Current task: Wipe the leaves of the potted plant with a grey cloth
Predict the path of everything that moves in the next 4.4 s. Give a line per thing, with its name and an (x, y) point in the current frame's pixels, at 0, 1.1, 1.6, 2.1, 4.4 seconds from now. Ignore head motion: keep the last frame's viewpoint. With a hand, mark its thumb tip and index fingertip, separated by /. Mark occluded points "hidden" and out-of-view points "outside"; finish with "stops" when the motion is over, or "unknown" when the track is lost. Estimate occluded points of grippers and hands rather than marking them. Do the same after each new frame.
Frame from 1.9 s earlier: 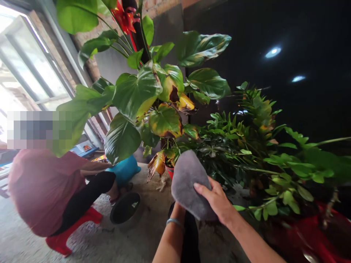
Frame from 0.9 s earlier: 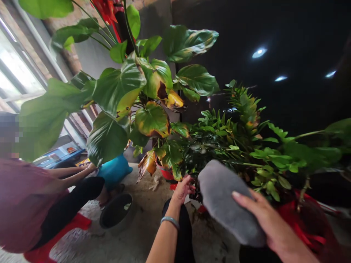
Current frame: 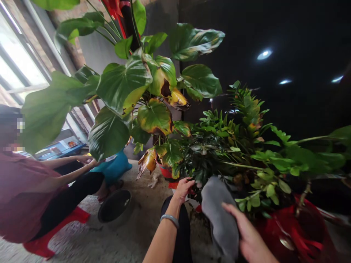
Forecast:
grey cloth: (220, 215) (217, 212) (186, 183) (179, 174) (235, 172)
left hand: (197, 181)/(195, 181) (184, 180)/(181, 179) unknown
right hand: (224, 202)/(224, 203) (217, 197)/(215, 201) (190, 185)/(188, 186) (179, 174)/(178, 177) (227, 176)/(226, 177)

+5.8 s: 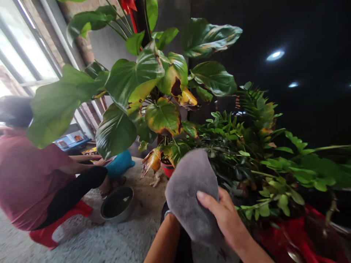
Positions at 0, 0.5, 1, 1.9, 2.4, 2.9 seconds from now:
grey cloth: (194, 194) (185, 184) (202, 215) (202, 224) (192, 218) (186, 223)
right hand: (197, 191)/(194, 191) (187, 184)/(185, 183) (204, 211)/(201, 209) (204, 239)/(199, 226) (197, 216)/(194, 209) (231, 176)/(229, 176)

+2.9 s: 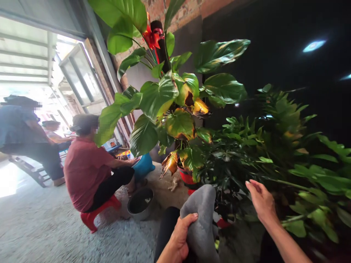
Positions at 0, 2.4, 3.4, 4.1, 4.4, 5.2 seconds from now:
grey cloth: (201, 221) (195, 167) (196, 205) (193, 167) (204, 213) (211, 184)
left hand: (196, 213)/(194, 212) (193, 165)/(192, 163) (194, 194)/(194, 191) (191, 166)/(190, 164) (202, 201)/(201, 199) (207, 184)/(205, 179)
right hand: (248, 181)/(248, 182) (244, 192)/(247, 191) (248, 193)/(249, 185) (244, 192)/(246, 189) stops

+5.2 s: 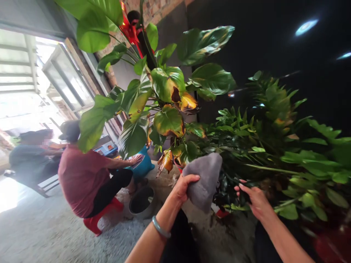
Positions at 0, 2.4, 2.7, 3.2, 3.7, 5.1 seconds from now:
grey cloth: (203, 180) (220, 182) (219, 187) (225, 189) (223, 196) (233, 204)
left hand: (199, 181)/(198, 175) (212, 184)/(213, 178) (221, 186)/(219, 180) (228, 183)/(227, 179) (227, 189)/(227, 185) (223, 198)/(222, 193)
right hand: (236, 185)/(239, 183) (243, 188)/(246, 186) (242, 188)/(244, 185) (245, 188)/(248, 186) (245, 188)/(248, 187) unknown

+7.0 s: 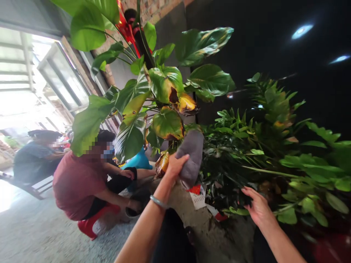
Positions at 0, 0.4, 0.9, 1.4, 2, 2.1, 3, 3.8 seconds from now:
grey cloth: (190, 156) (180, 173) (204, 210) (195, 205) (191, 202) (182, 177) (201, 200) (250, 235)
left hand: (189, 160)/(188, 159) (180, 170)/(181, 166) (203, 204)/(203, 199) (196, 193)/(195, 189) (191, 191)/(189, 189) (183, 172)/(182, 169) (203, 189)/(201, 187) (228, 207)/(233, 211)
right hand: (241, 191)/(242, 188) (243, 191)/(243, 187) (241, 189)/(241, 187) (243, 192)/(243, 187) (243, 192)/(242, 187) (243, 192)/(243, 187) (240, 190)/(241, 188) (244, 238)/(237, 229)

